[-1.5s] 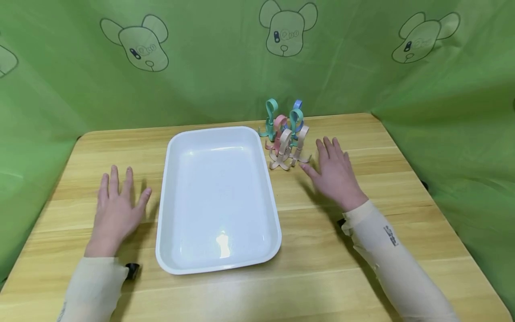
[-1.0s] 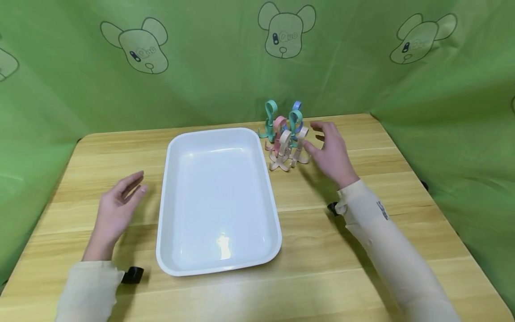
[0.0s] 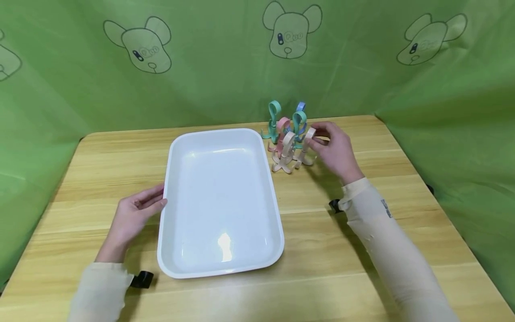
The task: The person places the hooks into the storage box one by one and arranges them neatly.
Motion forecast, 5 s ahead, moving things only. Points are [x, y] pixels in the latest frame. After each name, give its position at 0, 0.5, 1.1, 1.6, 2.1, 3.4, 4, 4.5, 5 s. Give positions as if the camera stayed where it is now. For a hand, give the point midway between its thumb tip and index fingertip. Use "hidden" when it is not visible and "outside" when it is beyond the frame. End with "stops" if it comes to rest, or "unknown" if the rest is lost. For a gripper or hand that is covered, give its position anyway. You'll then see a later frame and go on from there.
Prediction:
beige plastic four-prong hook: [306, 149] [315, 146] [314, 139] [285, 134] [250, 137] [204, 152] [203, 156] stops
right hand: [321, 133] [332, 127] [331, 121] [297, 115] [258, 119] [207, 136] [207, 141] [208, 140] [231, 125]

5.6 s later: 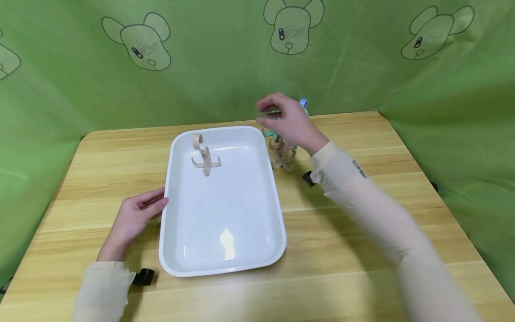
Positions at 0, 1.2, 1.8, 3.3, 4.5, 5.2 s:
beige plastic four-prong hook: [286, 155] [286, 155] [286, 152] [296, 134] [271, 130] [248, 135]
right hand: [269, 115] [304, 129] [298, 135] [309, 114] [282, 111] [257, 116]

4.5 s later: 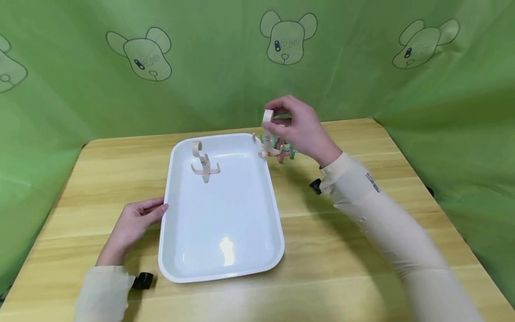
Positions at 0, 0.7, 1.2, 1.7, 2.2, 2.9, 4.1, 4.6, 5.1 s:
beige plastic four-prong hook: [267, 137] [245, 142] [240, 150] [242, 155] stops
blue plastic four-prong hook: [298, 113] [298, 113] [298, 113] [298, 113] [298, 113] [298, 113] [298, 113] [298, 113] [297, 127]
right hand: [278, 118] [254, 123] [248, 132] [249, 137] [249, 141] [250, 139] [293, 106] [311, 102] [312, 107]

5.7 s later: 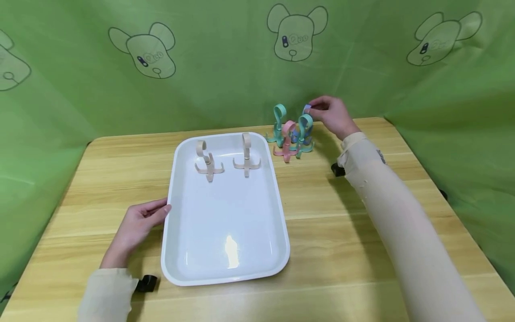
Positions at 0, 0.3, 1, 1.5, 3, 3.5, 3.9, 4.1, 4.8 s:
blue plastic four-prong hook: [303, 126] [306, 123] [317, 108] [324, 98] [300, 121] [279, 145] [259, 158] [248, 165] [221, 182]
right hand: [319, 108] [321, 108] [331, 92] [341, 81] [313, 99] [289, 125] [268, 140] [256, 147] [227, 165]

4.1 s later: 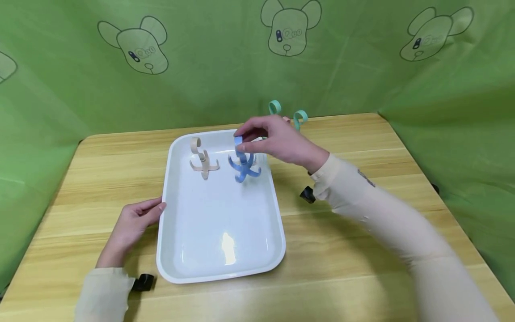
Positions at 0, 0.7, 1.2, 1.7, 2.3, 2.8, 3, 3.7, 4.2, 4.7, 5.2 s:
blue plastic four-prong hook: [243, 161] [216, 179] [208, 184] [206, 187] stops
green plastic four-prong hook: [299, 122] [299, 122] [299, 122] [299, 122] [299, 122] [299, 122] [299, 122] [299, 122] [299, 122] [299, 122] [292, 131]
right hand: [250, 143] [221, 161] [214, 167] [212, 170] [217, 158] [233, 145] [244, 138] [293, 101] [317, 97] [316, 106] [312, 113]

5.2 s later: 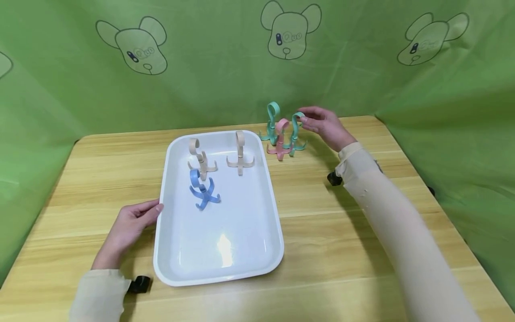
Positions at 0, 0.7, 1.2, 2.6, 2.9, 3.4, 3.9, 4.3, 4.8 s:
green plastic four-prong hook: [295, 135] [297, 134] [303, 129] [305, 135] [299, 138] [283, 146] [269, 154] [256, 164] [249, 171]
right hand: [311, 115] [310, 117] [317, 112] [318, 114] [311, 116] [294, 125] [279, 134] [264, 143] [260, 151]

